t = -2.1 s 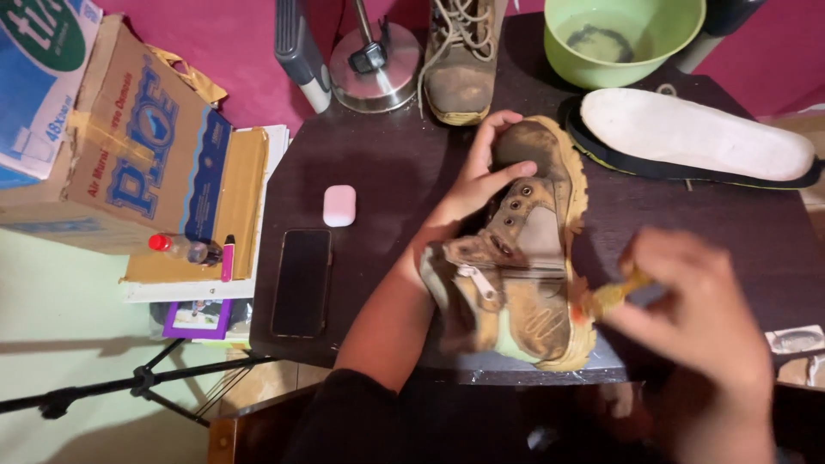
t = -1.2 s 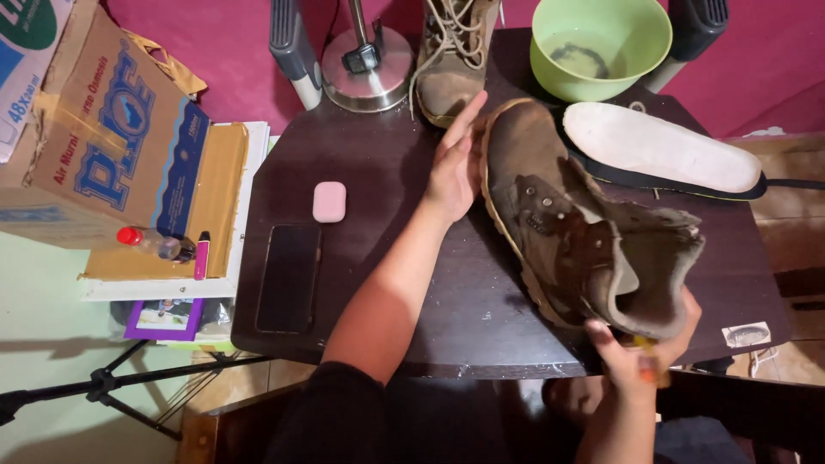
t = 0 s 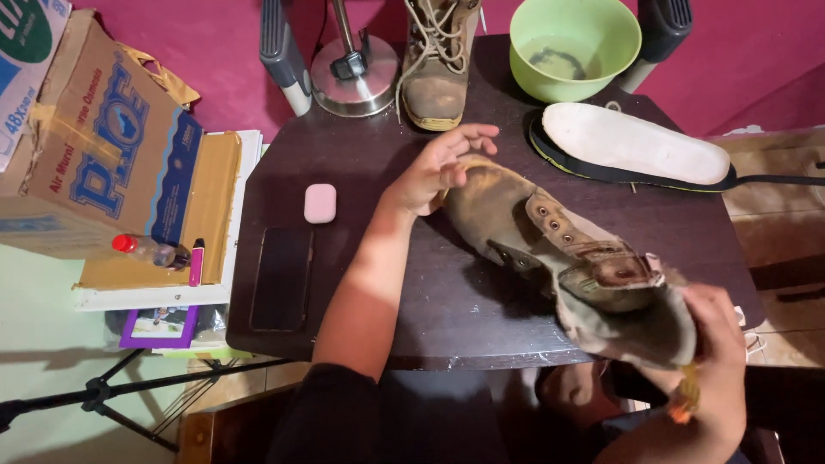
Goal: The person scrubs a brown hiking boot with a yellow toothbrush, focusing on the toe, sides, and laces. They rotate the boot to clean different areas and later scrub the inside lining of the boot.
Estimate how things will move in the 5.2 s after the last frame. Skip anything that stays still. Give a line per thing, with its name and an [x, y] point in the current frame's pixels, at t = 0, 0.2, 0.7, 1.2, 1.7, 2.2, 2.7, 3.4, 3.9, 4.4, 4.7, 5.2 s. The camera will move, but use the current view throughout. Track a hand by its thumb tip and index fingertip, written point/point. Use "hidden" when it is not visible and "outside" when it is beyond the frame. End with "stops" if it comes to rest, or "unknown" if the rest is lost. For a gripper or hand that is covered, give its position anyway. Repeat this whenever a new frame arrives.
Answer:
unlaced brown hiking boot: [567, 258] [563, 271] [551, 252] [513, 277] [522, 238] [527, 238] [515, 236] [521, 238] [527, 235] [520, 234] [522, 239] [516, 246]
yellow toothbrush: [687, 384] [651, 411] [530, 360] [502, 306] [553, 233] [563, 236] [553, 258] [565, 238] [552, 245] [533, 240] [534, 239] [531, 263]
left hand: [467, 175]/[494, 134] [488, 135]/[500, 137] [551, 183]/[559, 150] [525, 225]/[572, 207] [492, 173]/[496, 166] [504, 201]/[519, 181] [514, 189]/[513, 185] [531, 183]/[521, 194] [526, 175]/[517, 188] [513, 156]/[500, 183] [546, 161]/[501, 178] [547, 167]/[532, 192]
right hand: [634, 362]/[677, 290] [608, 398]/[651, 331] [499, 335]/[538, 297] [483, 299]/[488, 248] [523, 227]/[546, 185] [514, 225]/[543, 181] [542, 208]/[552, 217] [547, 197]/[545, 191] [549, 191]/[544, 185] [526, 189]/[521, 186] [545, 199]/[552, 203] [555, 220]/[553, 222]

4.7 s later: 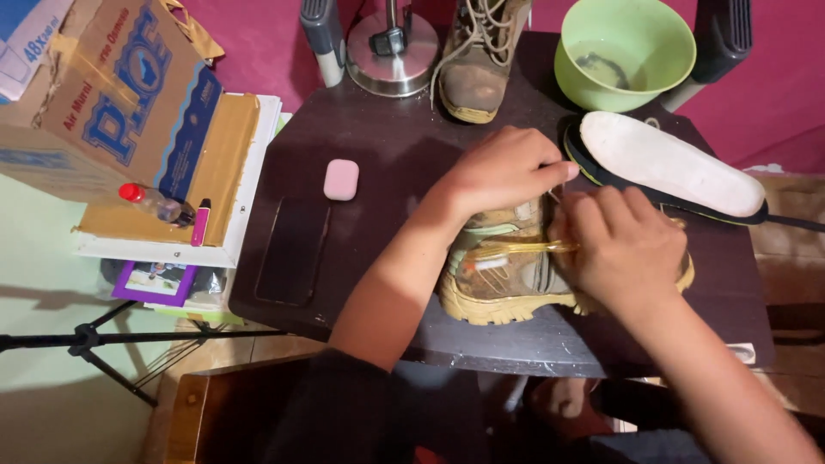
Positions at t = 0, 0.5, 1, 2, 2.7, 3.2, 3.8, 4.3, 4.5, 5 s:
unlaced brown hiking boot: [539, 245] [530, 251] [530, 261] [536, 232] [546, 270] [539, 237] [520, 237] [507, 246] [506, 253] [503, 252]
yellow toothbrush: [552, 246] [544, 270] [544, 269] [568, 299] [546, 231] [614, 150] [620, 242] [699, 241] [681, 235] [656, 202]
left hand: [575, 167]/[526, 178] [577, 173]/[555, 197] [581, 192]/[537, 215] [570, 133]/[535, 162] [503, 290]/[485, 267] [515, 297]/[473, 233] [521, 298]/[502, 268] [460, 336]/[467, 332] [461, 340]/[461, 341] [453, 342]/[457, 339]
right hand: [570, 207]/[577, 212] [576, 230]/[573, 232] [566, 237]/[578, 226] [551, 261]/[568, 261] [520, 242]/[509, 185] [571, 205]/[562, 123] [560, 261]/[560, 190] [648, 238]/[661, 226] [648, 237]/[653, 230] [645, 238]/[672, 198]

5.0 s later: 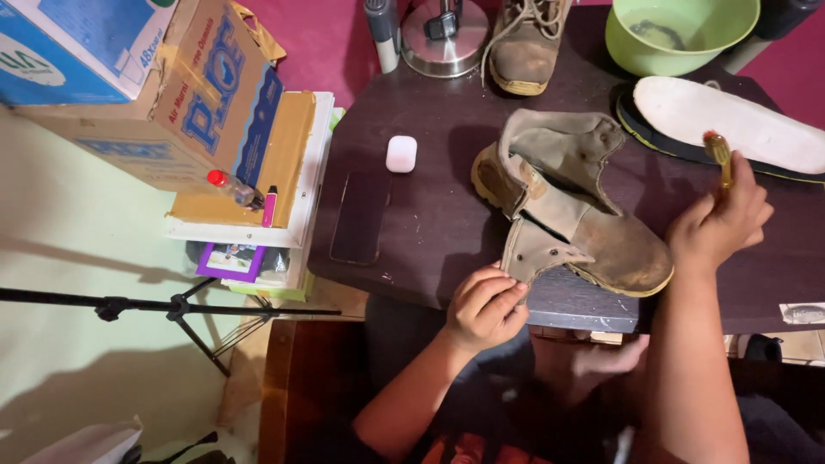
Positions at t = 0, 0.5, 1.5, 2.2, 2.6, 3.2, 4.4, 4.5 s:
yellow toothbrush: [723, 161] [732, 155] [704, 158] outside outside [792, 33] [580, 256] [639, 293]
left hand: [519, 292]/[523, 288] [518, 282]/[520, 284] [529, 294]/[519, 280] [520, 281]/[514, 254] [506, 278]/[512, 252] [522, 277]/[515, 251] [498, 290]/[511, 215] [500, 289]/[513, 214]
right hand: [711, 199]/[741, 155] [716, 182]/[734, 155] [697, 185]/[708, 175] [746, 6]/[737, 1] [760, 1]/outside [793, 92]/[790, 64] [628, 306]/[595, 265] [690, 337]/[660, 301]

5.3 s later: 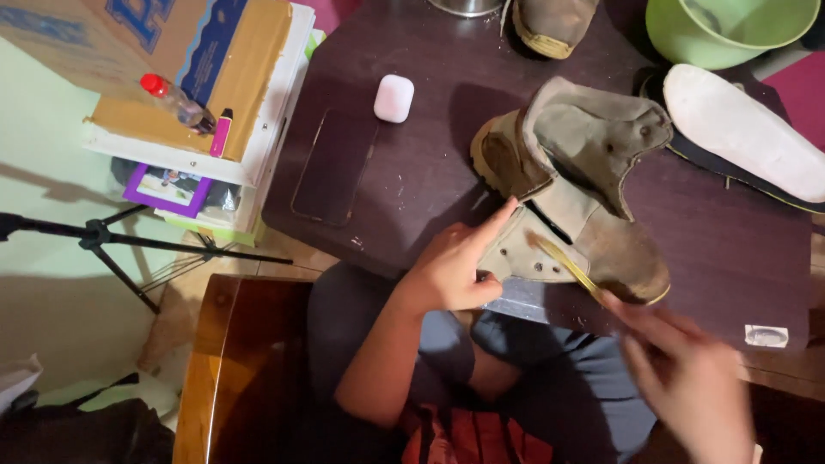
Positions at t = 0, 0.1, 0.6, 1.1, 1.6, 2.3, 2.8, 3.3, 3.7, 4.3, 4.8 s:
unlaced brown hiking boot: [571, 191] [569, 192] [570, 193] [571, 196] [564, 198] [569, 201] [579, 193] [584, 196] [582, 198] [587, 196] [590, 198]
yellow toothbrush: [589, 284] [564, 262] [607, 289] [606, 301] [558, 278] [605, 288] [631, 278] [649, 266] [600, 284] [614, 304] [657, 276]
left hand: [486, 279]/[516, 198] [485, 280]/[516, 198] [490, 282]/[517, 202] [490, 284]/[520, 204] [486, 288]/[521, 202] [502, 317]/[521, 206] [549, 313]/[542, 209] [544, 315]/[545, 212] [540, 316]/[545, 212] [532, 314]/[547, 214] [530, 310]/[547, 216]
right hand: [629, 337]/[614, 301] [604, 319]/[589, 280] [646, 343]/[625, 303] [644, 351]/[624, 316] [604, 329]/[589, 300] [625, 323]/[622, 312] [651, 289]/[655, 297] [666, 268]/[703, 288] [641, 283]/[671, 300] [639, 305]/[644, 304] [678, 290]/[677, 288]

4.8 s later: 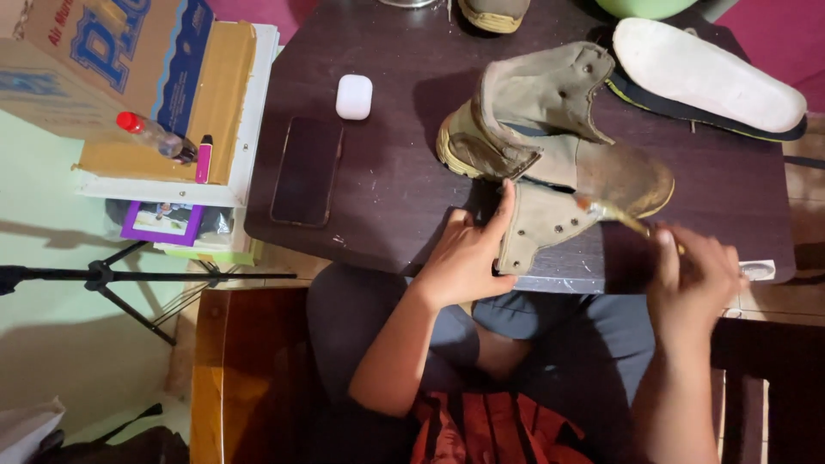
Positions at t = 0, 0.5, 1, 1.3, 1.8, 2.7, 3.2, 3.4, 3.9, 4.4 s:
yellow toothbrush: [635, 224] [630, 223] [606, 239] [607, 229] [565, 233] [523, 240] [554, 306] [571, 301] [561, 272] [538, 260]
left hand: [514, 277]/[513, 182] [512, 279]/[510, 180] [512, 280]/[510, 180] [517, 283]/[512, 181] [522, 287]/[511, 179] [528, 283]/[507, 173] [528, 284]/[505, 175] stops
right hand: [656, 234]/[657, 233] [652, 227]/[651, 226] [631, 245]/[631, 251] [614, 241]/[616, 251] [590, 231]/[605, 238] [550, 283]/[534, 249] [544, 316]/[540, 280] [551, 287]/[555, 267] [538, 261]/[540, 247] [525, 259]/[517, 247]

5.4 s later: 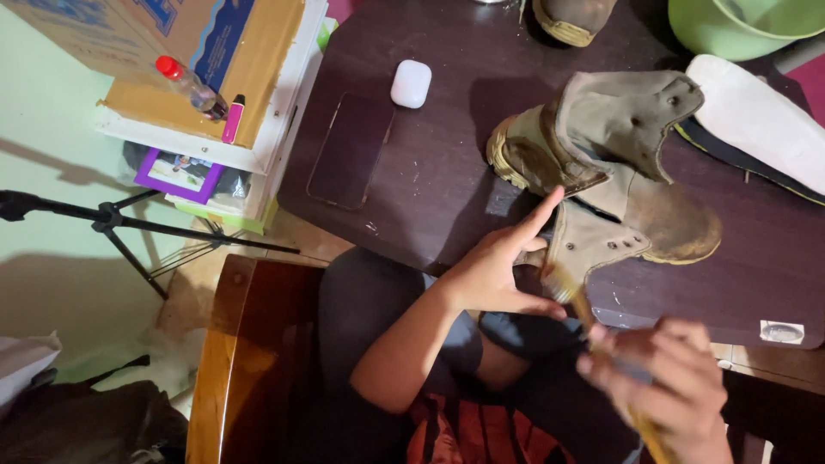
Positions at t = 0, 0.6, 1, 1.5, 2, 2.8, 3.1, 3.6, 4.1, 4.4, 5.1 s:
yellow toothbrush: [606, 354] [648, 340] [651, 349] [656, 350] [663, 336] [687, 325] [702, 323] [711, 323] [677, 324] [677, 303] [646, 311]
left hand: [559, 317]/[558, 189] [562, 313]/[572, 207] [561, 314]/[578, 233] [561, 312]/[580, 233] [552, 303]/[580, 233] [545, 303]/[578, 221] [542, 304]/[577, 232] [544, 302]/[556, 276] stops
right hand: [595, 366]/[588, 356] [615, 337]/[616, 337] [616, 354]/[618, 349] [632, 357]/[616, 348] [643, 336]/[622, 333] [669, 291]/[663, 312] [679, 303]/[673, 312] [699, 301]/[694, 324] [671, 296]/[667, 310] [666, 275]/[651, 300] [638, 272]/[631, 288]

